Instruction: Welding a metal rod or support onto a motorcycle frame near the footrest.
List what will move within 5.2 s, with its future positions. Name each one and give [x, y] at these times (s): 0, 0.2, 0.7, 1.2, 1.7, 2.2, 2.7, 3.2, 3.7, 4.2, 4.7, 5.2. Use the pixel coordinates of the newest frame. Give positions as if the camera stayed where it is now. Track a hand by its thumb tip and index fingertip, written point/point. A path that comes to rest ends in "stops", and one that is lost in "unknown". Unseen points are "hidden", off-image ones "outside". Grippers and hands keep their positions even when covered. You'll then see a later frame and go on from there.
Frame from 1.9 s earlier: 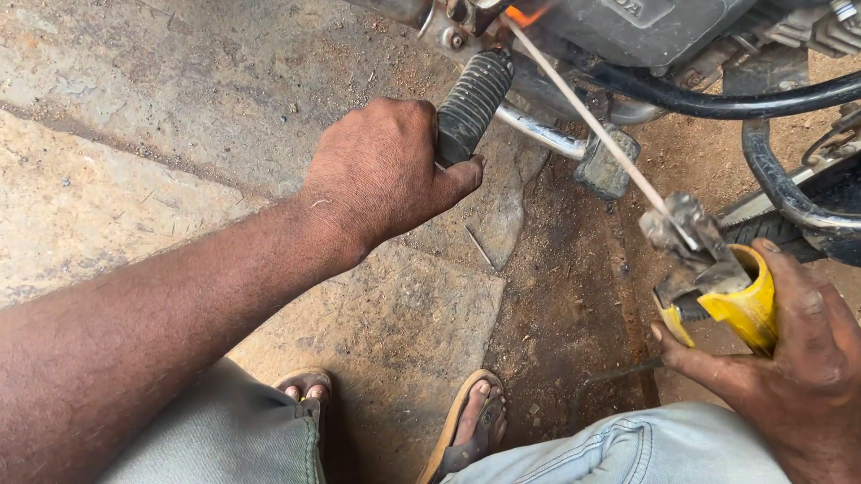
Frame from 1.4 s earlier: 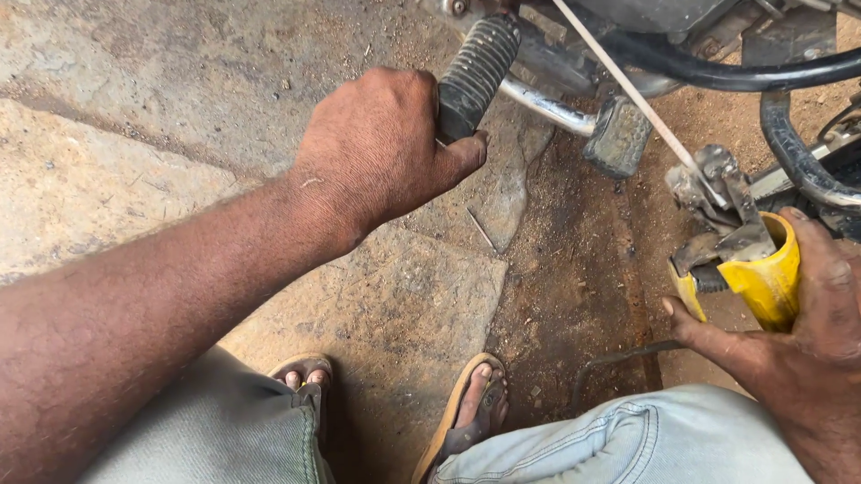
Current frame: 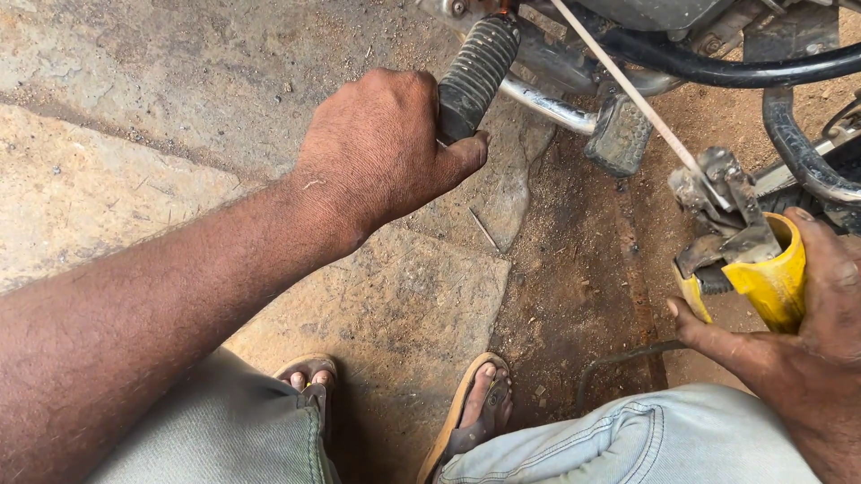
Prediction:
yellow electrode holder with welding rod: [744, 249] [749, 243] [755, 237] [754, 242] [748, 236] [746, 234] [764, 252] [754, 238] [756, 242] [758, 239] [753, 249] [734, 243]

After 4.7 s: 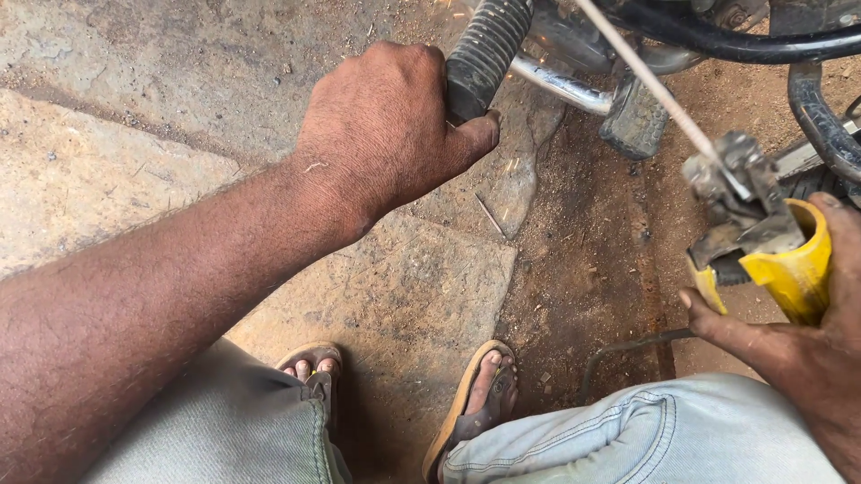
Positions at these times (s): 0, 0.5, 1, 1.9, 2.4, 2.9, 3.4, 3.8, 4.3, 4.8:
yellow electrode holder with welding rod: [764, 235] [745, 229] [761, 218] [761, 217] [763, 217] [757, 221] [760, 216] [745, 224] [750, 218] [742, 233]
right hand: [682, 314]/[794, 196] [681, 307]/[797, 196] [686, 296]/[793, 183] [679, 293]/[778, 187] [682, 298]/[777, 195] [680, 299]/[791, 185] [681, 295]/[771, 190] [678, 295]/[794, 189] [681, 292]/[787, 181] [675, 304]/[779, 188]

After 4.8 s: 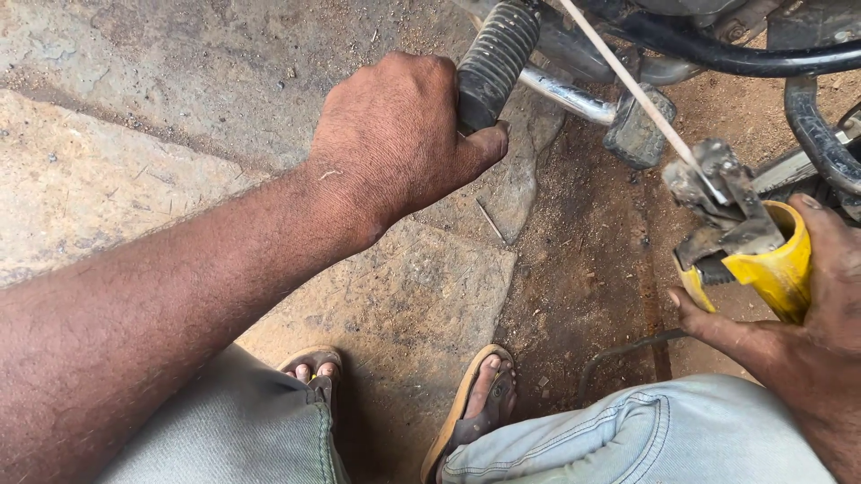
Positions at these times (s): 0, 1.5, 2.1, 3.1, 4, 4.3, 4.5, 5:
yellow electrode holder with welding rod: [745, 239] [746, 216] [751, 214] [760, 219] [751, 219] [746, 214] [750, 212] [753, 227]
right hand: [676, 308]/[784, 196] [681, 292]/[796, 186] [680, 295]/[796, 183] [687, 296]/[804, 188] [680, 301]/[795, 190] stops

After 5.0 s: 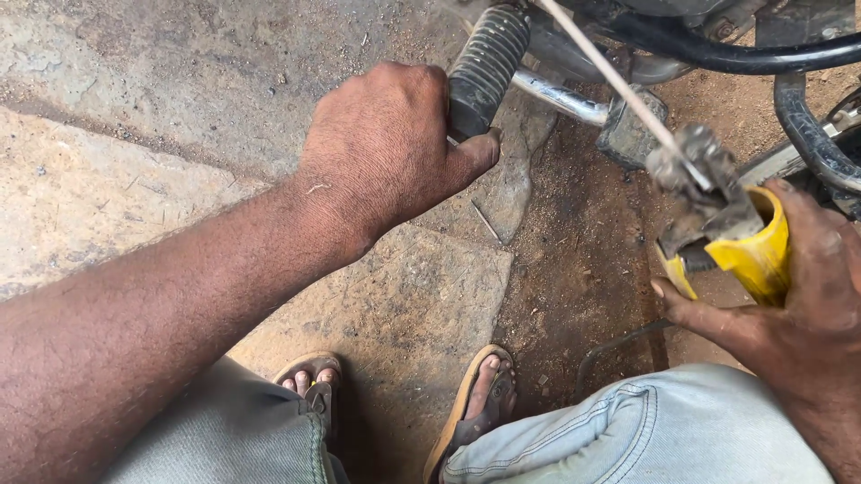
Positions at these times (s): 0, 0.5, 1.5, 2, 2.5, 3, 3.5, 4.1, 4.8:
yellow electrode holder with welding rod: [727, 223] [723, 207] [730, 241] [653, 261] [602, 274] [481, 284] [417, 284] [391, 221] [391, 221]
left hand: [485, 148]/[422, 129] [485, 148]/[422, 132] [485, 132]/[410, 122] [304, 182]/[294, 181] [254, 152]/[249, 160] [324, 170]/[293, 133] [457, 190]/[469, 111] [467, 150]/[443, 103] [459, 106]/[423, 78]
right hand: [662, 301]/[761, 188] [664, 287]/[766, 177] [681, 309]/[781, 202] unknown

